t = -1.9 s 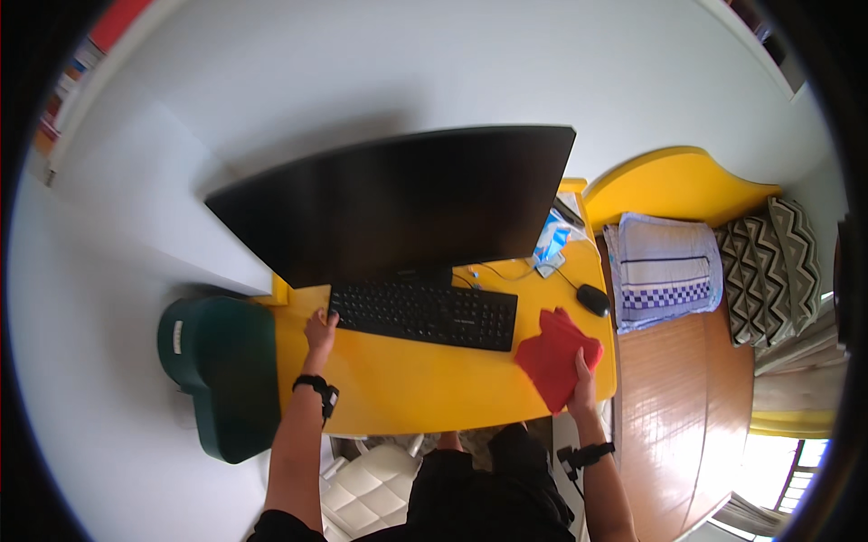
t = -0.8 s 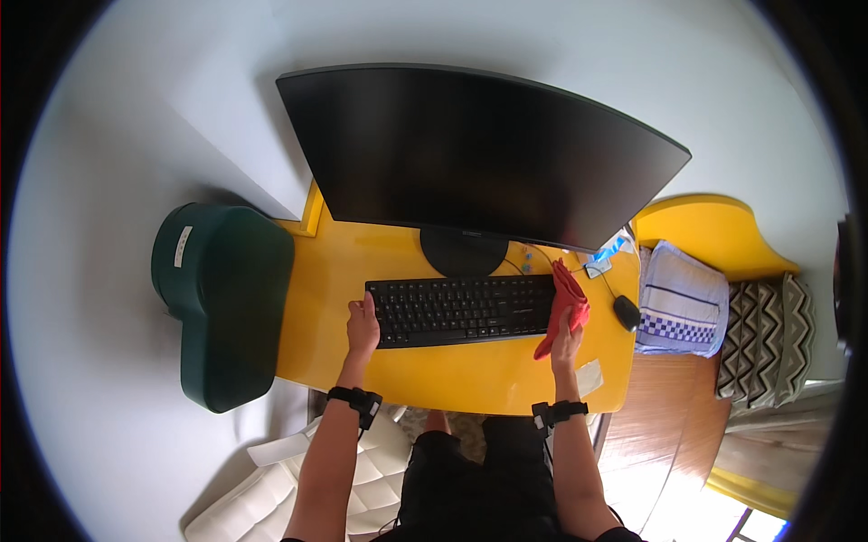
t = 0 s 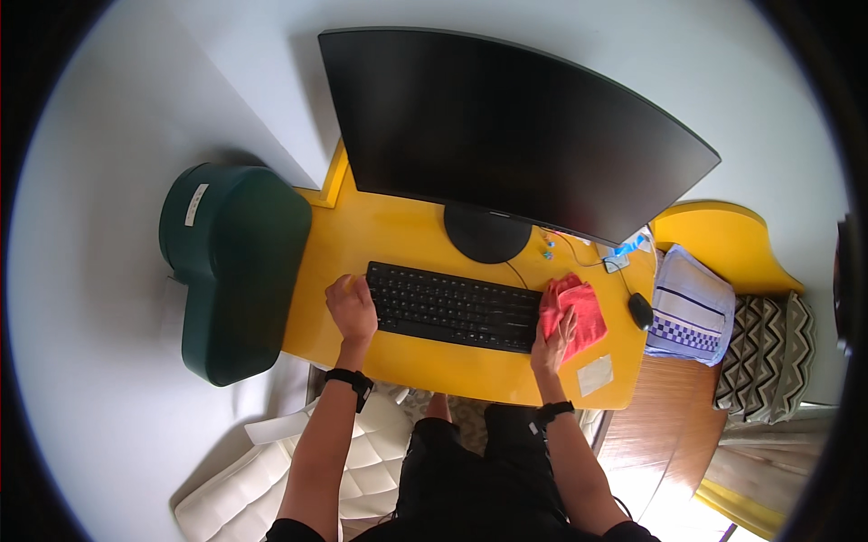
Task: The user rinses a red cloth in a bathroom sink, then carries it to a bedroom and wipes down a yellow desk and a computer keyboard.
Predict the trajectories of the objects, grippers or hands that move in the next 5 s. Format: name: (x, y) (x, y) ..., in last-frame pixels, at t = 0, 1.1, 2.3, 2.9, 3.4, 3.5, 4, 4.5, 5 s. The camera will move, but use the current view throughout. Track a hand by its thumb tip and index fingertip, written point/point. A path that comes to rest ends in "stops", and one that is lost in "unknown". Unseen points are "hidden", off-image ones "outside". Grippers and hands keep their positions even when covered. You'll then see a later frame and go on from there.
red cloth: (572, 314) (406, 283) (562, 313) (401, 284) (404, 284) (416, 289) (528, 317) (634, 326) (521, 306)
left hand: (365, 277)/(360, 275) (366, 298)/(359, 279) (360, 291)/(359, 272) (364, 296)/(356, 277) (358, 296)/(350, 277) (354, 297)/(352, 278) (352, 296)/(351, 278) (350, 299)/(352, 280) (360, 294)/(358, 277)
right hand: (549, 317)/(569, 305) (390, 324)/(381, 287) (546, 327)/(556, 307) (361, 311)/(365, 287) (380, 311)/(385, 286) (396, 318)/(406, 296) (524, 340)/(539, 306) (671, 342)/(655, 327) (485, 333)/(492, 300)

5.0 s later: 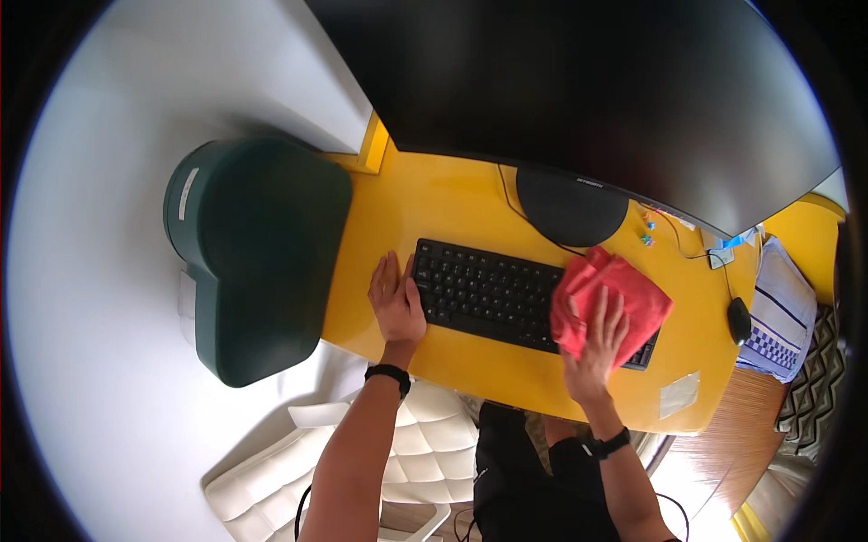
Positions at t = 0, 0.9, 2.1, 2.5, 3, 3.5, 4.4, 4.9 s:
red cloth: (608, 306) (502, 290) (601, 296) (604, 340) (666, 313) (528, 284) (476, 280) (589, 338)
right hand: (560, 335)/(572, 295) (495, 352)/(480, 323) (579, 335)/(584, 301) (628, 371)/(622, 367) (655, 353)/(672, 320) (474, 321)/(478, 287) (480, 322)/(477, 285) (597, 393)/(593, 354)

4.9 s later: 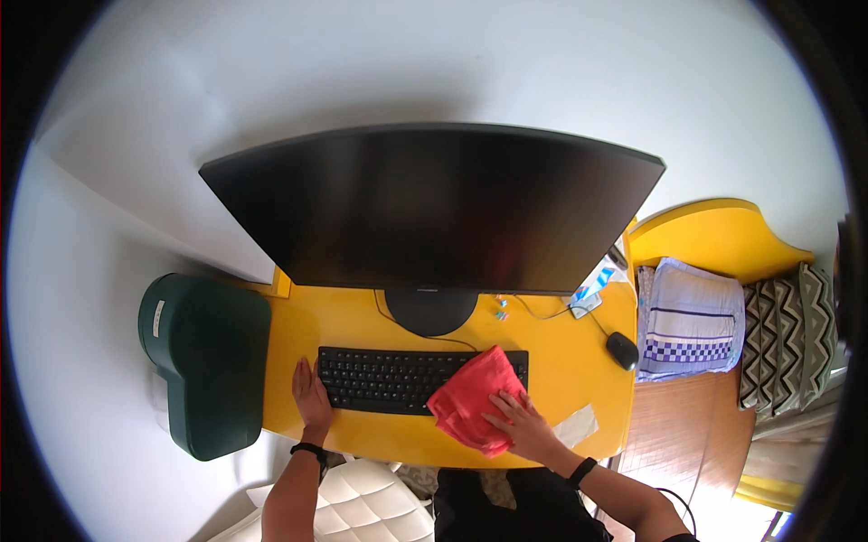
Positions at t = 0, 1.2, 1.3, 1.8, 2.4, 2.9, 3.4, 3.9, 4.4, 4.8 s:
red cloth: (479, 400) (339, 375) (340, 375) (481, 360) (515, 364) (491, 308) (452, 304) (417, 298) (486, 299) (444, 312)
left hand: (317, 375)/(315, 358) (307, 398)/(302, 388) (306, 399)/(302, 389) (357, 372)/(341, 356) (366, 403)/(354, 385) (335, 400)/(319, 381) stops
right hand: (499, 443)/(484, 412) (344, 395)/(333, 370) (347, 388)/(340, 366) (528, 328)/(496, 313) (562, 356)/(545, 338) (449, 317)/(466, 294) (421, 316)/(430, 283) (410, 320)/(412, 287) (481, 321)/(484, 293) (427, 325)/(419, 291)

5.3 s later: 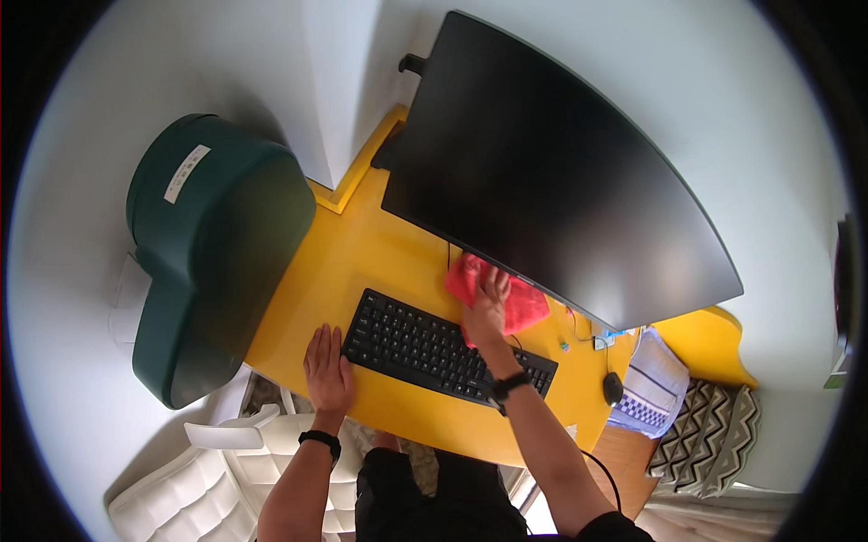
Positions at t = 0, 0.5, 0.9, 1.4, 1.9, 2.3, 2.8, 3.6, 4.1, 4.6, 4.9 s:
red cloth: (496, 298) (525, 314) (483, 301) (578, 345) (602, 408) (588, 443) (619, 444) (647, 346) (626, 318) (692, 351) (718, 383)
left hand: (343, 355)/(336, 328) (340, 354)/(331, 328) (341, 354)/(333, 326) (342, 352)/(333, 324) (326, 355)/(317, 337) (412, 384)/(410, 381) (436, 364)/(440, 371) (449, 349)/(452, 347) (433, 341)/(435, 335) (596, 342)/(590, 344) (714, 338)/(707, 346)
right hand: (473, 299)/(487, 264) (498, 325)/(504, 290) (473, 327)/(462, 296) (585, 354)/(581, 350) (645, 417)/(626, 394) (622, 445)/(610, 429) (640, 457)/(630, 428) (662, 352)/(651, 330) (631, 320)/(623, 307) (702, 379)/(695, 346) (721, 424)/(726, 383)

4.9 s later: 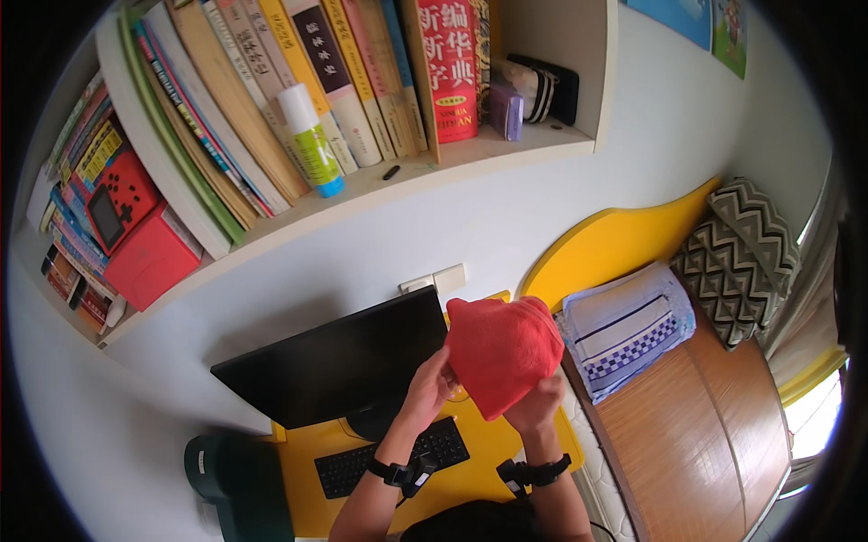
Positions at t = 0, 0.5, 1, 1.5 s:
red cloth: (503, 352) (505, 370) (508, 382) (507, 378)
left hand: (442, 346)/(463, 346) (490, 334)/(491, 322) (495, 339)/(487, 327) (470, 347)/(464, 342)
right hand: (552, 368)/(525, 336) (525, 363)/(540, 325) (517, 370)/(487, 345) (535, 363)/(508, 354)

